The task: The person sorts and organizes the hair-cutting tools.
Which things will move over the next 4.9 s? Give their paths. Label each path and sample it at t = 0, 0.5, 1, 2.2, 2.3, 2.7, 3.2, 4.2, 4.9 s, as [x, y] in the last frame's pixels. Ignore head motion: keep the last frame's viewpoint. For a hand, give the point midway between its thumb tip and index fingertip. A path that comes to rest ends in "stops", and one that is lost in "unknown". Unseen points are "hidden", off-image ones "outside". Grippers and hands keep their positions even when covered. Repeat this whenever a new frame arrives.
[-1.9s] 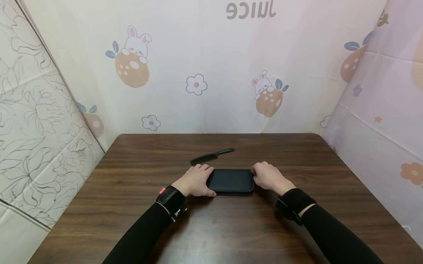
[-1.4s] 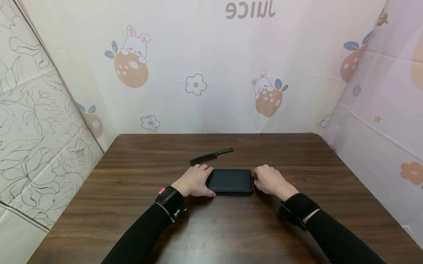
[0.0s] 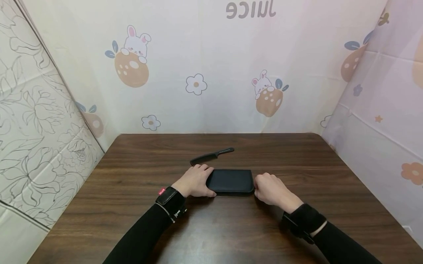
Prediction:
right hand: [268, 193] [265, 197] [263, 199] [257, 201] [256, 200] [254, 201] [249, 201] [243, 200] [238, 200]

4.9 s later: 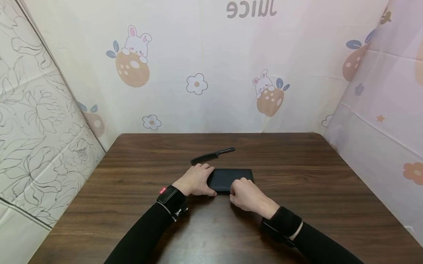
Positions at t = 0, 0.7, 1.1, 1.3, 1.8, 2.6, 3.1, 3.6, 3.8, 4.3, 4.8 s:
left hand: [222, 181] [222, 181] [222, 181] [222, 181] [225, 189] [231, 199] [230, 201] [226, 199] stops
right hand: [238, 200] [230, 200] [235, 201] [236, 201] [237, 202] [236, 204] [239, 187] [236, 182] stops

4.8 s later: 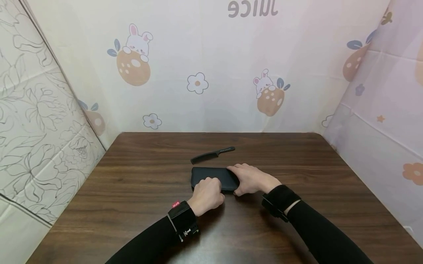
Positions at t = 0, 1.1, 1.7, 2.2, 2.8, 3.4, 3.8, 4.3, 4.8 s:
left hand: [226, 198] [221, 198] [217, 197] [216, 198] [213, 197] [208, 197] [204, 197] [202, 197] [198, 195]

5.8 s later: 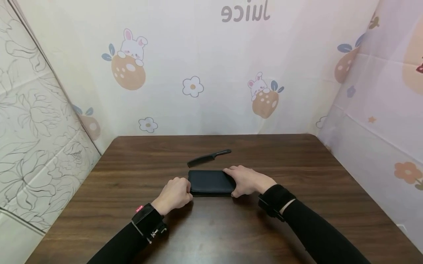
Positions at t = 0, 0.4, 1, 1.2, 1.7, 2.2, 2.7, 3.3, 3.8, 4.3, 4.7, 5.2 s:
left hand: [193, 198] [192, 197] [190, 195] [190, 194] [189, 192] [187, 188] [187, 188] [187, 187] [187, 188] [186, 185] [187, 184] [189, 182]

